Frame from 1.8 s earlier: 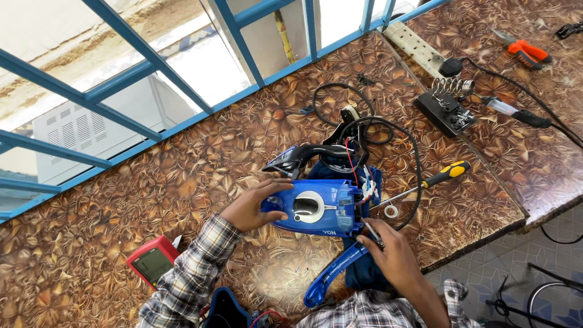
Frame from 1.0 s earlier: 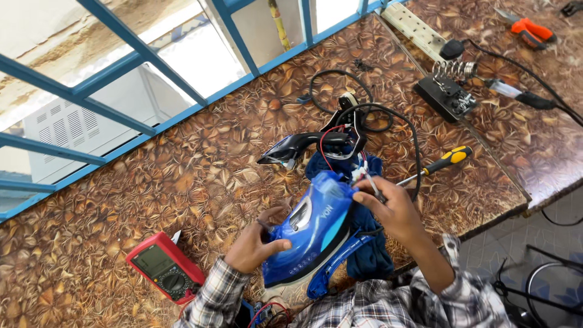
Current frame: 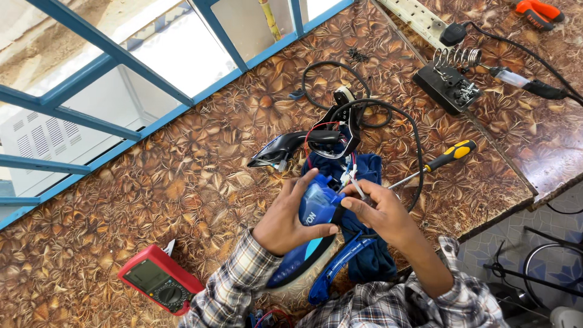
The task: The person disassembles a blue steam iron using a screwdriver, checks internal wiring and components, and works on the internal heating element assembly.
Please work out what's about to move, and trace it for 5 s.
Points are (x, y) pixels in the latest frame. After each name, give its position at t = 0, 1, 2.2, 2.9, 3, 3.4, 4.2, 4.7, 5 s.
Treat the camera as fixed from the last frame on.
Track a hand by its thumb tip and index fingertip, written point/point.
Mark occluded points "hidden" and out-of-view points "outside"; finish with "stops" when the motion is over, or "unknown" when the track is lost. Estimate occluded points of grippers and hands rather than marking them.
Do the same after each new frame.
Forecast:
blue steam iron body: (312, 223) (329, 234) (322, 229) (323, 235) (324, 229) (322, 212) (340, 210) stops
small black-handled screwdriver: (360, 191) (368, 224) (359, 207) (373, 214) (371, 214) (375, 210) stops
left hand: (336, 237)/(315, 168) (351, 241)/(336, 188) (339, 231)/(336, 177) (339, 238)/(323, 195) (342, 236)/(321, 192) (354, 219)/(346, 191) (366, 220)/(353, 183) stops
right hand: (345, 200)/(341, 197) (398, 234)/(384, 229) (362, 205)/(355, 208) (358, 222)/(355, 202) (357, 220)/(352, 197) (365, 213)/(370, 187) (384, 235)/(375, 208) (395, 231)/(383, 213) (391, 225)/(388, 229)

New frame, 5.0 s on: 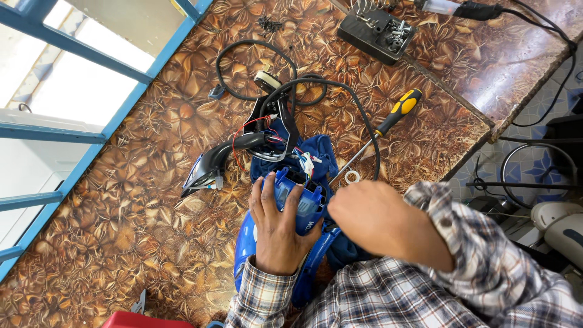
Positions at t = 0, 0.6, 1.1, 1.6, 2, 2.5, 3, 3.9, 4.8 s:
blue steam iron body: (288, 219) (287, 219) (288, 221) (289, 222) (292, 224) (290, 220) (288, 219) (296, 233) (294, 230)
small black-handled screwdriver: (333, 205) (335, 203) (335, 203) (335, 203) (334, 204) (333, 205) (331, 204) (347, 217) (355, 213)
left hand: (322, 216)/(300, 187) (321, 217)/(299, 187) (319, 224)/(300, 187) (321, 225)/(301, 190) (318, 225)/(303, 194) (317, 226)/(302, 194) (314, 226)/(300, 195) (321, 246)/(313, 194) (315, 233)/(307, 184)
right hand: (351, 214)/(350, 217) (361, 203)/(344, 199) (346, 207)/(347, 204) (333, 194)/(345, 201) (343, 201)/(339, 208) (336, 206)/(344, 214) (336, 209)/(336, 212) (346, 227)/(350, 216) (356, 222)/(358, 216)

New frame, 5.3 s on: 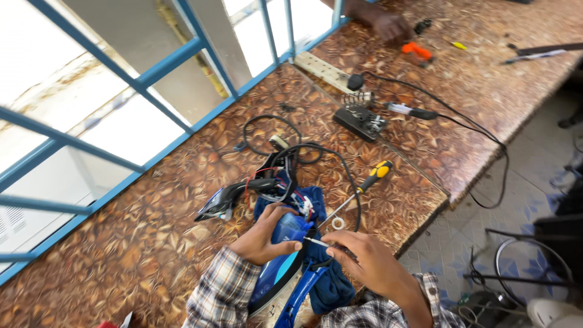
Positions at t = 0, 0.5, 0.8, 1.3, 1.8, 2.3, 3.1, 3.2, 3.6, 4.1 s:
blue steam iron body: (282, 255) (274, 260) (272, 260) (272, 258) (274, 257) (275, 256) (286, 237) stops
small black-handled screwdriver: (326, 245) (321, 248) (322, 250) (306, 234) (299, 239) (302, 231) (321, 246) (322, 246) (320, 241) (325, 235)
left hand: (300, 246)/(298, 213) (290, 244)/(289, 210) (286, 242)/(289, 210) (287, 240)/(288, 209) (287, 239)/(288, 207) (290, 235)/(288, 205) (310, 236)/(287, 210) (310, 236)/(287, 209) (313, 237)/(292, 210) (315, 233)/(295, 207)
right hand: (328, 252)/(319, 241) (324, 259)/(308, 239) (323, 258)/(305, 240) (336, 251)/(306, 228) (327, 258)/(302, 236) (325, 258)/(305, 228) (315, 252)/(311, 228) (316, 251)/(312, 228) (320, 243)/(314, 228) (328, 242)/(322, 226)

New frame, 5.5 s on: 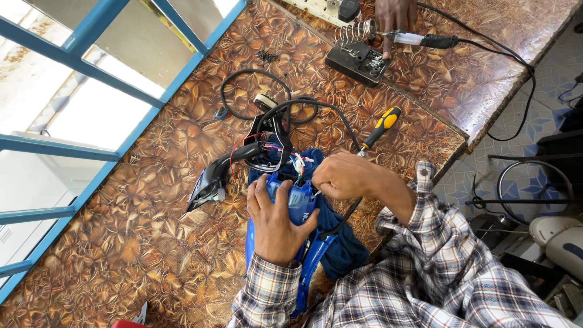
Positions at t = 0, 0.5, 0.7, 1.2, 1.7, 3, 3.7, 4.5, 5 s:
blue steam iron body: (290, 216) (289, 219) (288, 220) (289, 220) (288, 220) (290, 242) (290, 238) (288, 234) (283, 224)
small black-handled screwdriver: (319, 192) (320, 193) (325, 190) (323, 184) hidden (322, 224) (321, 221) (314, 216) (316, 218)
left hand: (316, 214)/(291, 183) (315, 216)/(290, 185) (314, 217)/(289, 187) (316, 217)/(289, 187) (315, 217)/(289, 187) (301, 210)/(281, 182) (299, 209)/(278, 181) (301, 206)/(278, 182) (305, 210)/(281, 186)
right hand: (323, 180)/(332, 191) (323, 182)/(329, 197) (324, 176)/(339, 180) (316, 161)/(332, 171) (310, 181)/(314, 177) (318, 234)/(311, 213) (316, 233)/(308, 211) (313, 229)/(306, 210) (318, 233)/(311, 214)

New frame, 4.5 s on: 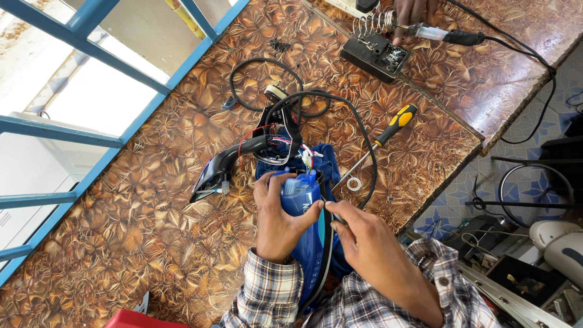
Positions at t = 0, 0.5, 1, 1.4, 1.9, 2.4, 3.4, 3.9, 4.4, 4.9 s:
blue steam iron body: (306, 232) (301, 222) (301, 221) (299, 220) (301, 220) (300, 218) (298, 246) (293, 245) (291, 253) (289, 256)
small black-handled screwdriver: (333, 215) (333, 217) (327, 213) (336, 213) (342, 215) (339, 213) (324, 210) (310, 201) (302, 202) (300, 196)
left hand: (320, 204)/(296, 178) (323, 209)/(299, 182) (324, 212)/(299, 184) (323, 211)/(300, 183) (326, 219)/(302, 188) (327, 219)/(304, 189) (308, 215)/(289, 176) (294, 199)/(282, 172) (280, 202)/(291, 181) (280, 201)/(294, 192)
right hand: (333, 229)/(325, 209) (335, 232)/(328, 212) (335, 227)/(327, 220) (337, 223)/(329, 209) (344, 224)/(334, 208) (348, 221)/(335, 215) (325, 213)/(321, 210) (316, 206)/(315, 205) (309, 205)/(308, 205) (307, 200)/(306, 196)

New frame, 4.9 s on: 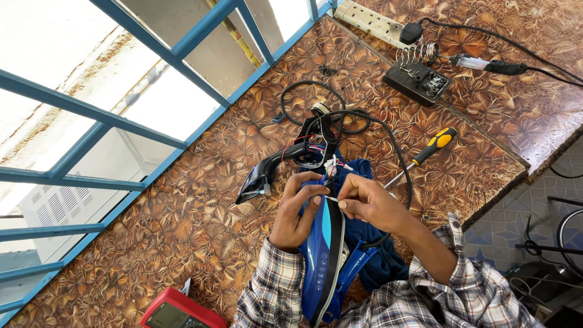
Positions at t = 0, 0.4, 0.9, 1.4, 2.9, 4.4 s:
blue steam iron body: (321, 246) (319, 249) (318, 253) (316, 257) (295, 260) (311, 267)
small black-handled screwdriver: (333, 200) (334, 199) (330, 199) (328, 207) (312, 214) (329, 211)
left hand: (317, 197)/(330, 191) (319, 198)/(329, 195) (319, 199)/(318, 188) (314, 196)/(316, 195) (294, 194)/(289, 201) (316, 197)/(308, 201)
right hand: (340, 204)/(339, 200) (339, 203)/(338, 199) (335, 202)/(335, 199) (332, 213)/(332, 207) (317, 216)/(317, 216) (339, 220)/(342, 217)

